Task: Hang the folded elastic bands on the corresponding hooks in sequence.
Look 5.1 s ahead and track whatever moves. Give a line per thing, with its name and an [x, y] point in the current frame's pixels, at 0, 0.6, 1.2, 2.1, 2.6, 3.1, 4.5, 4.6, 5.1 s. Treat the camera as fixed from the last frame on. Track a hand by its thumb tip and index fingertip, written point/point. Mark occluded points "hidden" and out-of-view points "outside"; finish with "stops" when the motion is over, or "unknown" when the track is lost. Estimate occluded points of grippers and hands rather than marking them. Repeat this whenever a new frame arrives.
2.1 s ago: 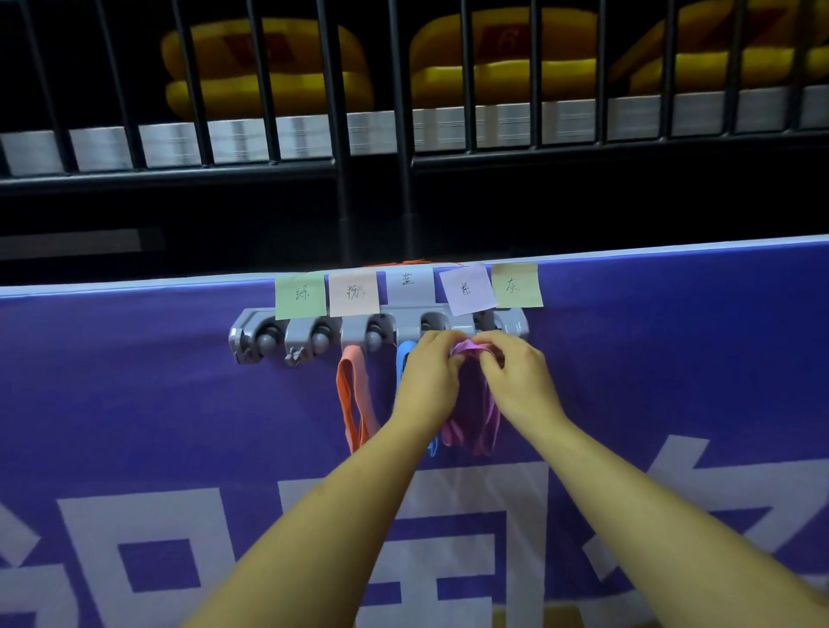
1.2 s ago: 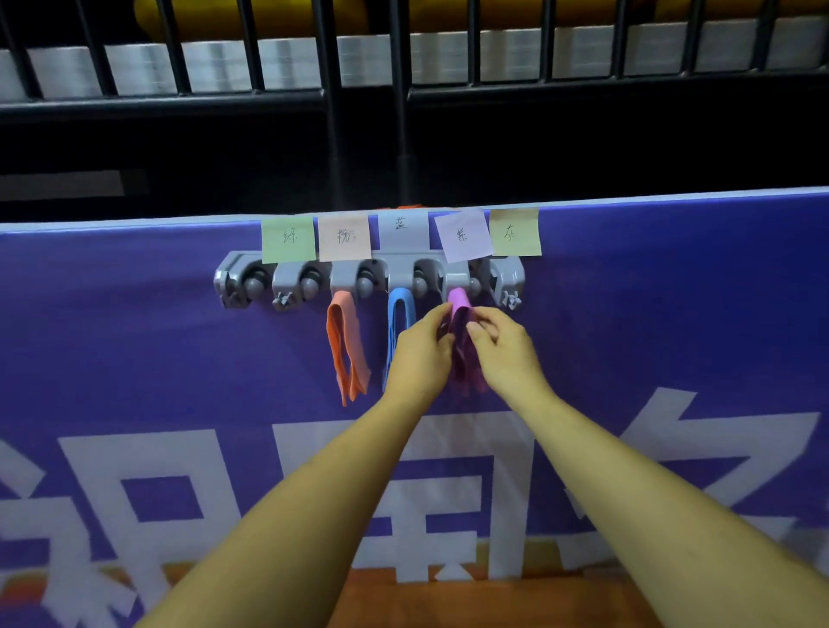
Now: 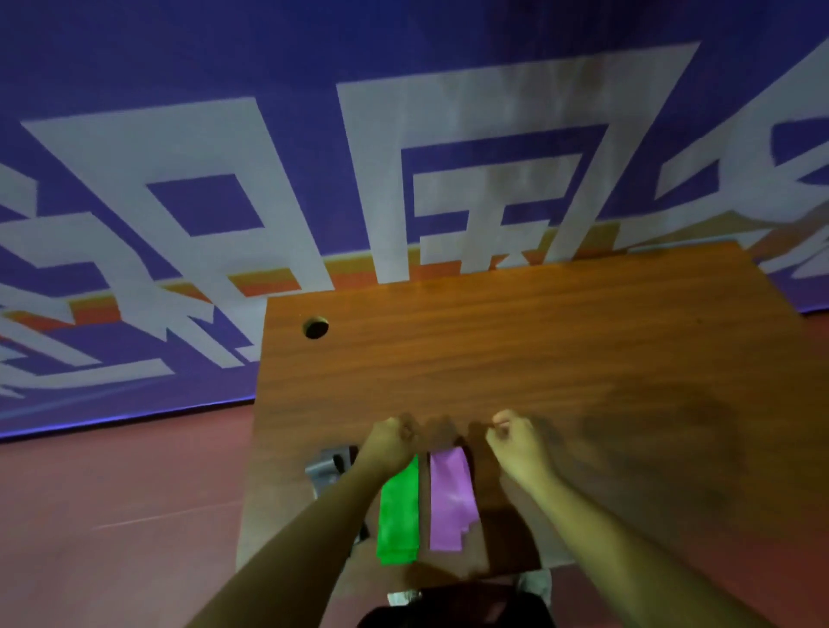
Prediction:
purple elastic band: [451, 497] [446, 493] [452, 460] [570, 361] [637, 288] outside outside outside outside
left hand: [415, 437]/[416, 441] [437, 452]/[443, 448] [451, 446]/[449, 441] [557, 352]/[534, 335] [650, 239]/[608, 229] outside outside outside outside
right hand: [492, 437]/[491, 431] [460, 472]/[457, 470] [470, 447]/[470, 451] [559, 341]/[555, 326] [639, 265]/[642, 233] outside outside outside outside

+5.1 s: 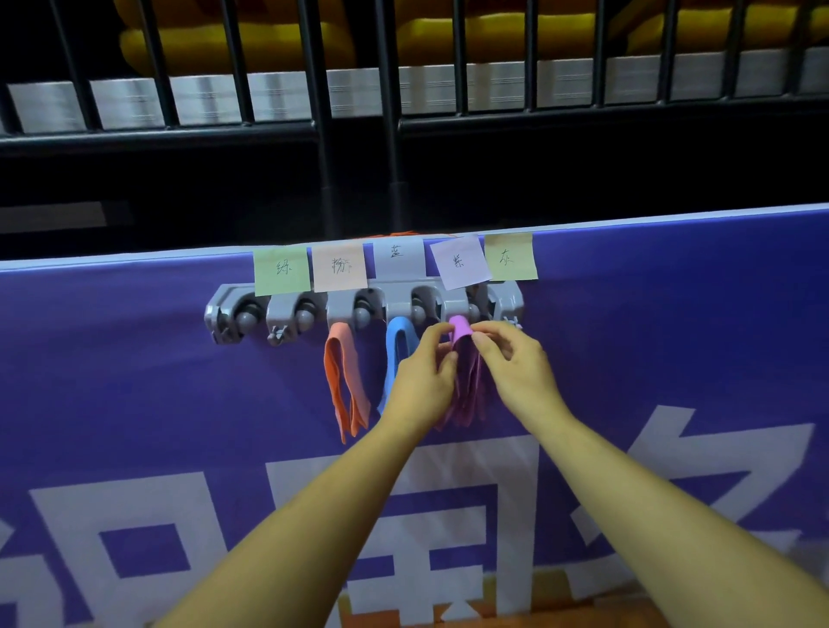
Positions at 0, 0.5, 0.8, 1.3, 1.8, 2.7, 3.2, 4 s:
purple elastic band: [464, 356] [465, 358] [466, 360] [462, 377] stops
left hand: [452, 350]/[455, 323] [458, 359]/[459, 339] [458, 378]/[456, 338] [410, 504]/[423, 502] outside outside outside outside
right hand: [476, 334]/[469, 328] [477, 342]/[468, 328] [479, 347]/[469, 330] [483, 480]/[488, 461] outside outside outside outside/[385, 625]

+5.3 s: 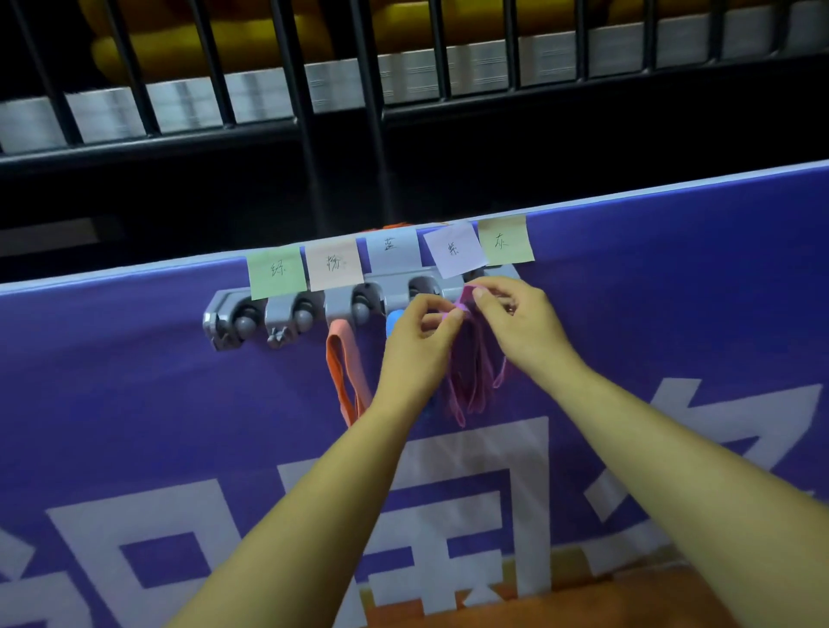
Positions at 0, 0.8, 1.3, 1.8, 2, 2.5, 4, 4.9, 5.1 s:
left hand: [462, 309]/[460, 314] [453, 328]/[463, 312] [452, 340]/[452, 313] [457, 370]/[457, 340] [451, 424]/[456, 411] outside outside outside outside/[218, 624]
right hand: [477, 290]/[464, 285] [481, 317]/[465, 304] [481, 322]/[472, 312] [483, 349]/[473, 328] [507, 411]/[503, 395] outside outside outside outside

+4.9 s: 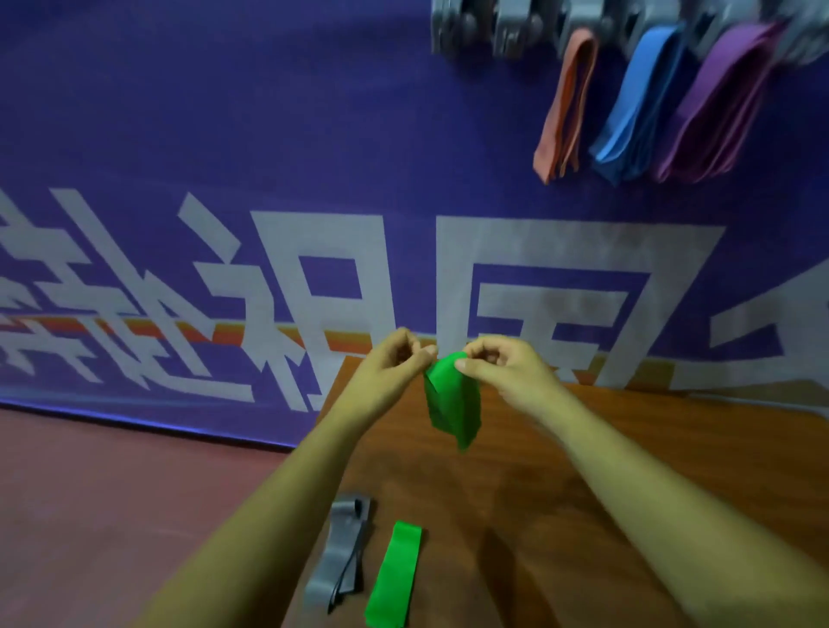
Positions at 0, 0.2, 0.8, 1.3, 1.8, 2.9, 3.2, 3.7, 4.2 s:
green elastic band: [452, 395] [454, 326] [435, 155] [483, 61] [514, 2] [525, 66] [524, 64] [524, 63] [524, 88]
left hand: [434, 348]/[426, 361] [450, 279]/[461, 272] [446, 135]/[444, 147] [483, 45]/[476, 39] outside [487, 50]/[504, 26] [492, 30]/[505, 26] [487, 17]/[496, 12] [492, 60]/[504, 32]
right hand: [453, 362]/[456, 365] [453, 286]/[454, 287] [445, 122]/[447, 117] [504, 63]/[495, 47] outside [542, 40]/[525, 21] [541, 32]/[527, 27] [537, 32]/[522, 22] [532, 52]/[519, 28]

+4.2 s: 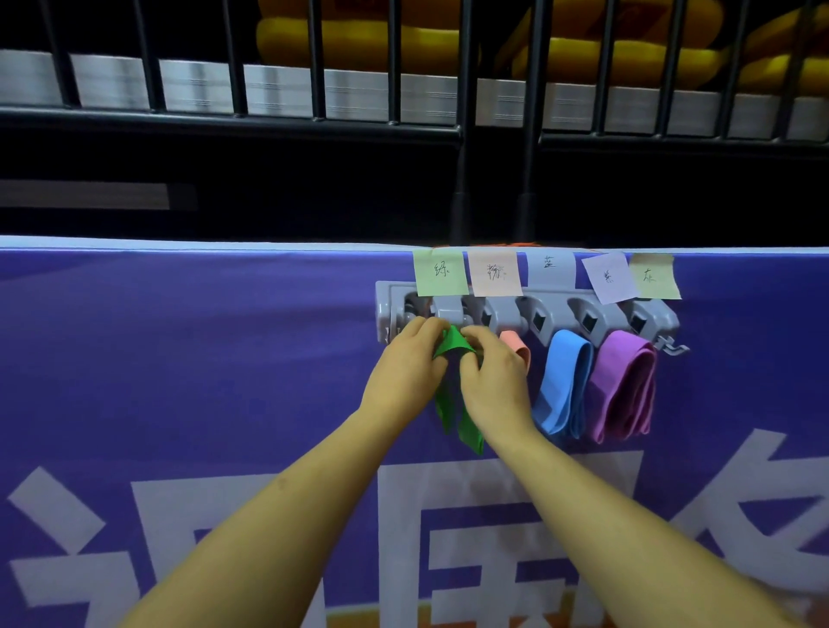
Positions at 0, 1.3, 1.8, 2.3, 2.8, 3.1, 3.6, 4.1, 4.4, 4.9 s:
green elastic band: [455, 350] [450, 385] stops
green elastic band: outside outside outside outside outside outside outside outside outside [456, 591]
left hand: [439, 354]/[446, 331] [430, 413]/[435, 395] outside outside outside outside outside outside outside/[410, 623] [431, 514]/[442, 500]
right hand: [475, 350]/[459, 329] [461, 416]/[451, 401] outside outside outside outside outside outside outside [450, 537]/[454, 539]

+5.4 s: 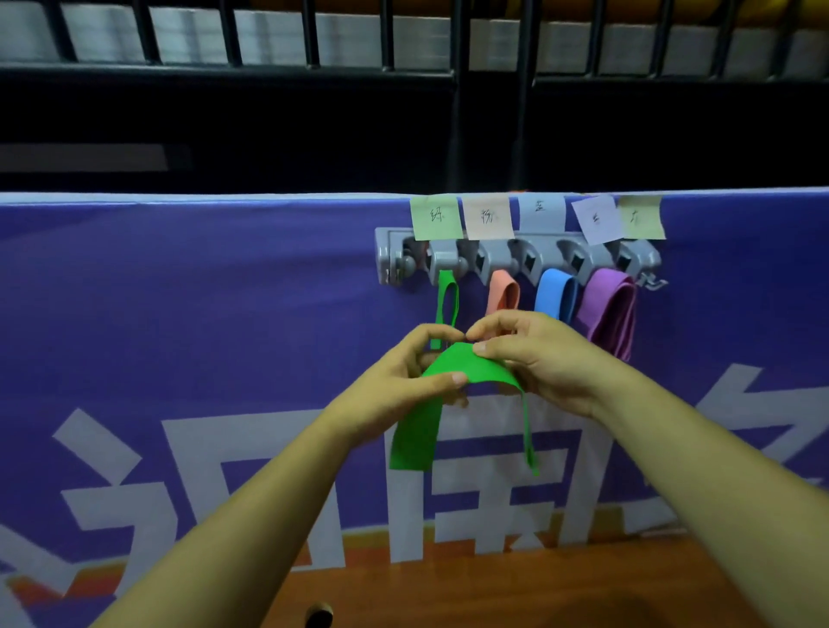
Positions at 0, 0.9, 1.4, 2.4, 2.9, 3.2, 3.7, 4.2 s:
green elastic band: [456, 373] [447, 261] [451, 287] [452, 318] [446, 318] [446, 318] hidden hidden
left hand: [464, 380]/[467, 345] [429, 270]/[437, 262] [434, 291]/[438, 272] [427, 300]/[440, 281] [422, 383]/[421, 362] [372, 522]/[373, 517] outside outside
right hand: [472, 347]/[465, 345] [462, 255]/[458, 260] [468, 281]/[457, 280] [472, 296]/[453, 288] [463, 377]/[456, 364] [446, 521]/[444, 510] outside outside

